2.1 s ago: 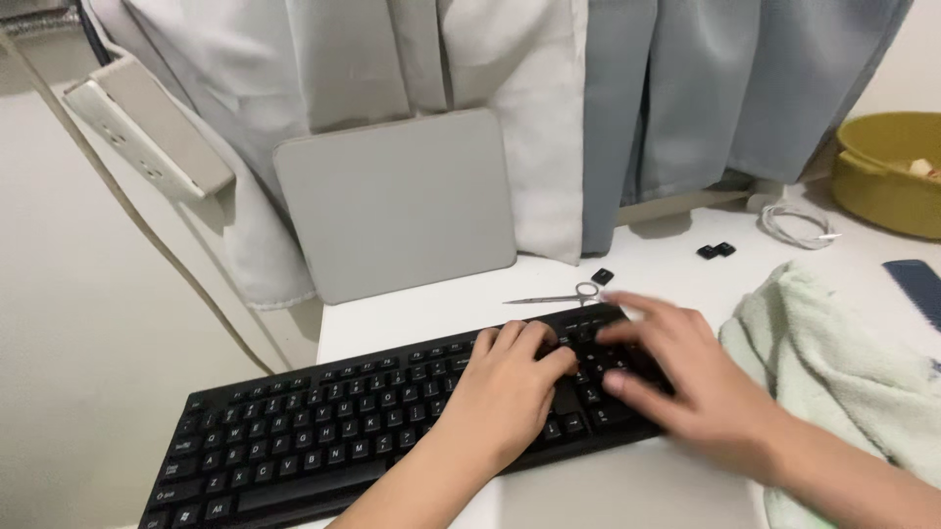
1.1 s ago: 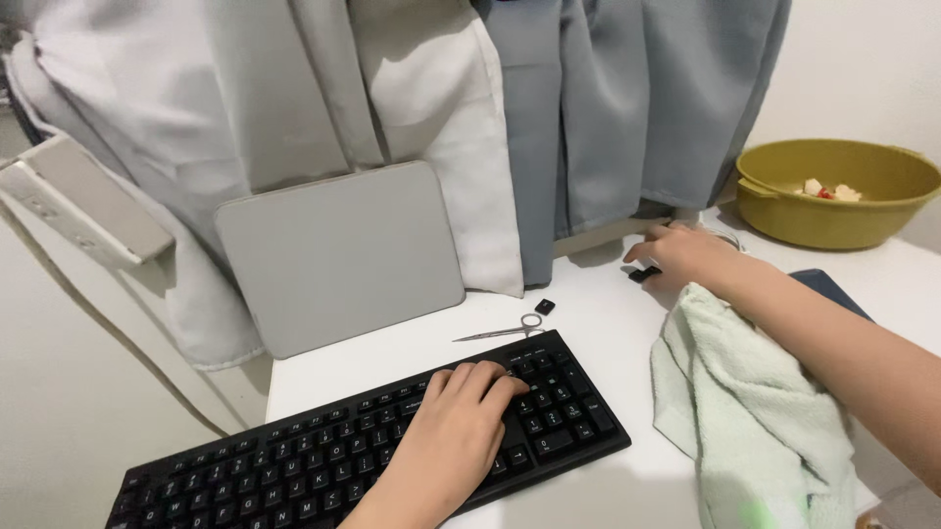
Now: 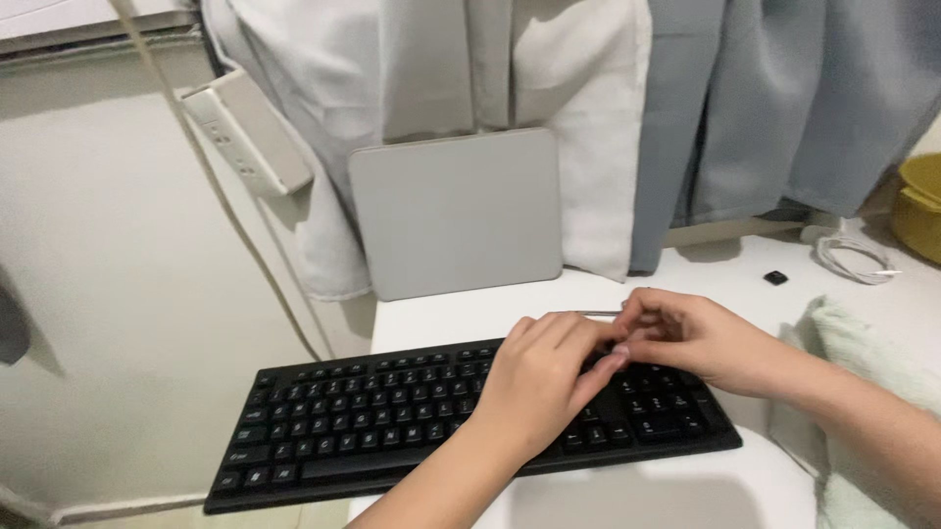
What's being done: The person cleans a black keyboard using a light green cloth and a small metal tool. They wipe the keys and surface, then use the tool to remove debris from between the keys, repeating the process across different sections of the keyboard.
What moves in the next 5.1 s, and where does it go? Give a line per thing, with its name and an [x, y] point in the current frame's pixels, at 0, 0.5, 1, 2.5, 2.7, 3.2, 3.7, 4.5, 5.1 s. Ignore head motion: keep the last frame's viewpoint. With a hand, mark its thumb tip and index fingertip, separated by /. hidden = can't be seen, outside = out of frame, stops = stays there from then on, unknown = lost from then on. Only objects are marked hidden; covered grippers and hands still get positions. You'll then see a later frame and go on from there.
light green cloth: [875, 404] [875, 404] [875, 404] [661, 437] [658, 438] stops
left hand: [627, 360]/[615, 334] [615, 367]/[616, 331] [620, 357]/[614, 328] [609, 362]/[598, 331] [620, 383]/[615, 344] [612, 380]/[611, 346] [615, 382]/[608, 345] stops
right hand: [626, 348]/[619, 341] [630, 357]/[632, 338] [828, 303]/[872, 317] [640, 342]/[620, 330] [623, 356]/[607, 369] [623, 358]/[600, 362] [625, 347]/[597, 353] [628, 347]/[599, 355] [630, 350]/[609, 360]

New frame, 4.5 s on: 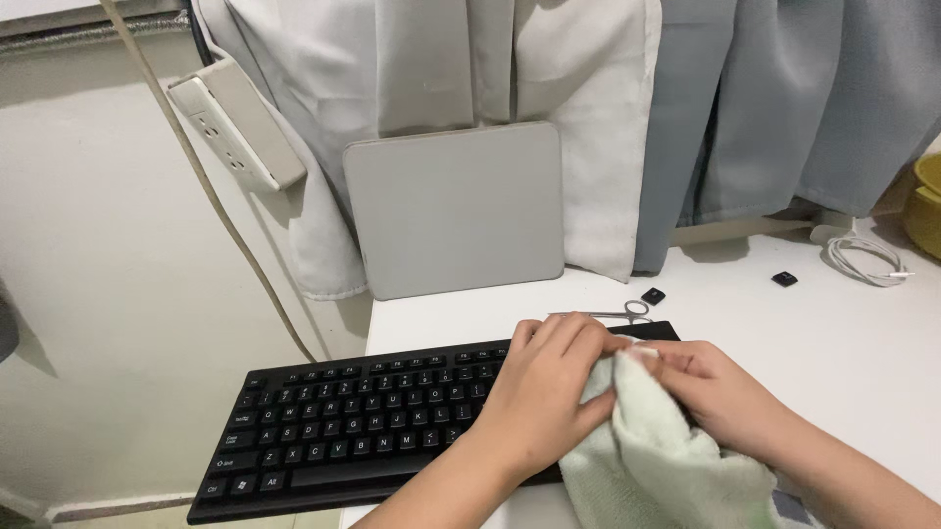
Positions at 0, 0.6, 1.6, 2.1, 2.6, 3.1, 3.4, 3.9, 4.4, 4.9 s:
light green cloth: [659, 456] [660, 454] [658, 456] [658, 449] [660, 448] [662, 447] [649, 442] [652, 441] [683, 443] [667, 448]
black keycap: hidden hidden hidden hidden hidden [622, 350] [590, 314] [596, 313] [635, 356] hidden
left hand: [617, 398]/[619, 351] [616, 397]/[622, 343] [618, 403]/[630, 341] [618, 387]/[621, 342] [620, 382]/[620, 348] [617, 374]/[606, 344] [589, 333]/[567, 311] [596, 331]/[572, 313] [628, 378]/[611, 353] [628, 396]/[616, 362]
right hand: [632, 353]/[602, 359] [634, 355]/[612, 365] [638, 355]/[611, 362] [667, 342]/[641, 350] [644, 333]/[617, 366] [673, 313]/[637, 328] [644, 354]/[648, 379] [672, 359]/[673, 389] [666, 345]/[633, 345] [646, 366]/[629, 378]

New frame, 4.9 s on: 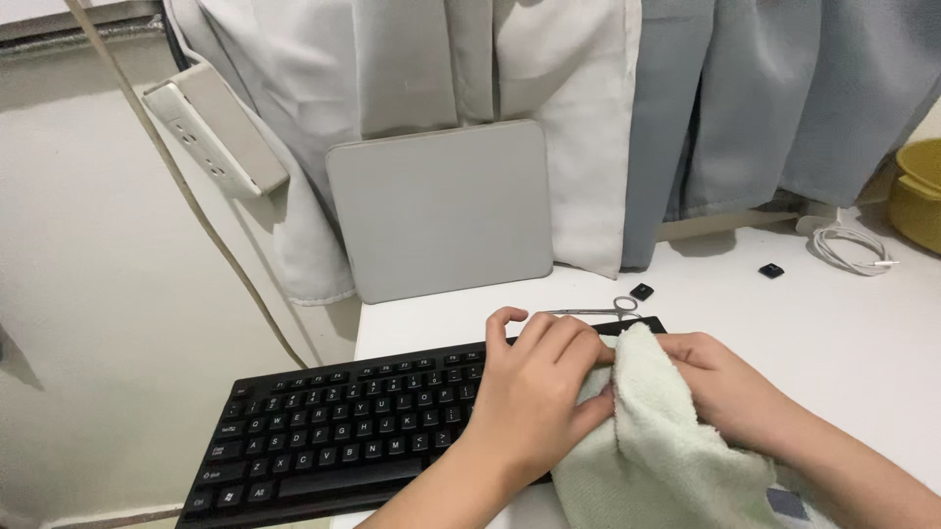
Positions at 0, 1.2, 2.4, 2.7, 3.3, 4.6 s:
left hand: [617, 393]/[603, 359] [611, 384]/[604, 350] [609, 390]/[610, 338] [604, 389]/[606, 347] [605, 373]/[612, 338] [608, 384]/[610, 350]
right hand: [635, 362]/[619, 374] [632, 354]/[607, 355] [634, 354]/[614, 362] [619, 364]/[598, 371] [637, 359]/[608, 347] [627, 370]/[604, 377]

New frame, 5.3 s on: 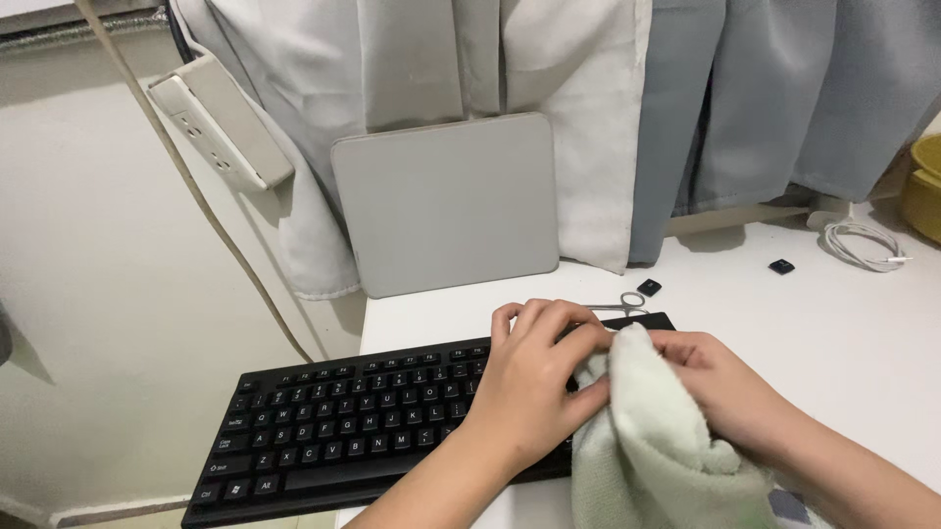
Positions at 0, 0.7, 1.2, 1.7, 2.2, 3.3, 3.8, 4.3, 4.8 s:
right hand: [630, 355]/[613, 366] [629, 357]/[607, 366] [625, 355]/[602, 358] [628, 361]/[615, 385] [621, 358]/[602, 365] [635, 360]/[613, 369] [632, 349]/[605, 355] [628, 354]/[608, 369] [629, 347]/[601, 349]

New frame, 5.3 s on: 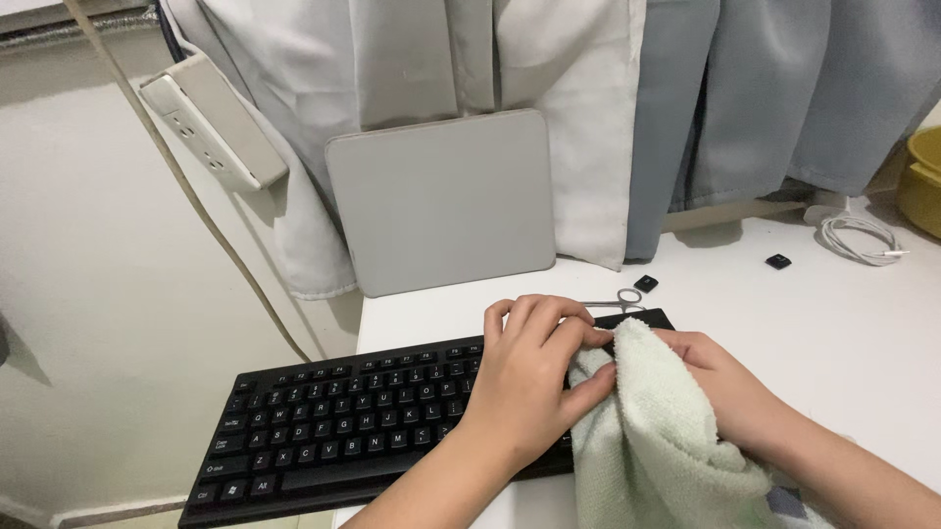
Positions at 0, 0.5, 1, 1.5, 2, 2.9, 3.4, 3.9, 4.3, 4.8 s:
light green cloth: [662, 438] [662, 437] [659, 438] [662, 436] [681, 437] [927, 395] stops
black keycap: hidden hidden hidden hidden [618, 345] [634, 363] [636, 354] stops
left hand: [612, 374]/[597, 343] [615, 382]/[600, 345] [613, 390]/[609, 348] [615, 384]/[602, 337] [620, 369]/[598, 332] [636, 382]/[620, 359] [645, 374]/[621, 355] stops
right hand: [627, 349]/[609, 363] [632, 352]/[607, 359] [630, 364]/[606, 358] [636, 341]/[613, 362] [659, 331]/[630, 331] [906, 323]/[892, 288] [659, 369]/[647, 344] stops

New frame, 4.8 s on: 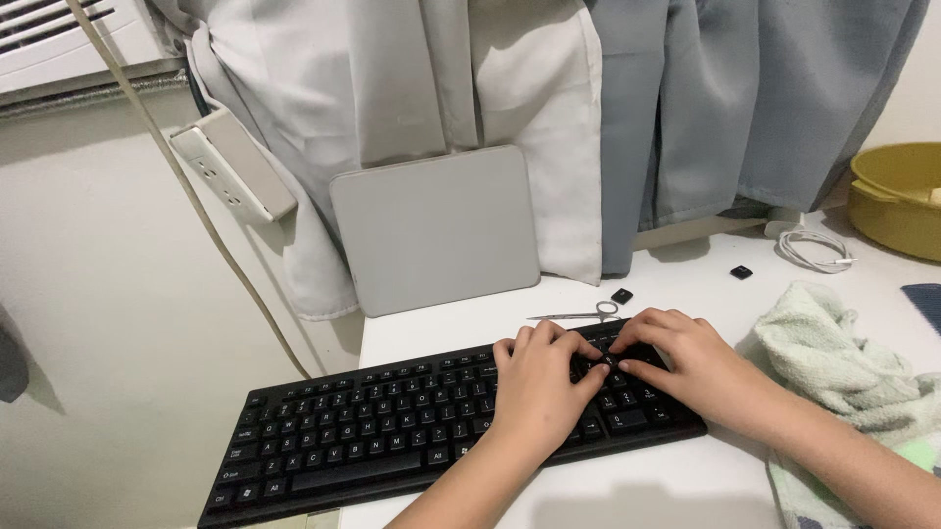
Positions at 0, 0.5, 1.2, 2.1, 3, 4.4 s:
black keycap: [741, 272] [741, 272] [741, 272] [741, 272] [741, 272] [720, 281]
left hand: [605, 373]/[591, 362] [606, 371]/[590, 360] [602, 373]/[588, 361] [596, 395]/[598, 376] [582, 373]/[592, 338] [709, 270]/[707, 261]
right hand: [624, 368]/[618, 349] [623, 368]/[615, 347] [672, 389]/[613, 331] [660, 396]/[626, 354] [651, 374]/[607, 353] [717, 291]/[724, 270]

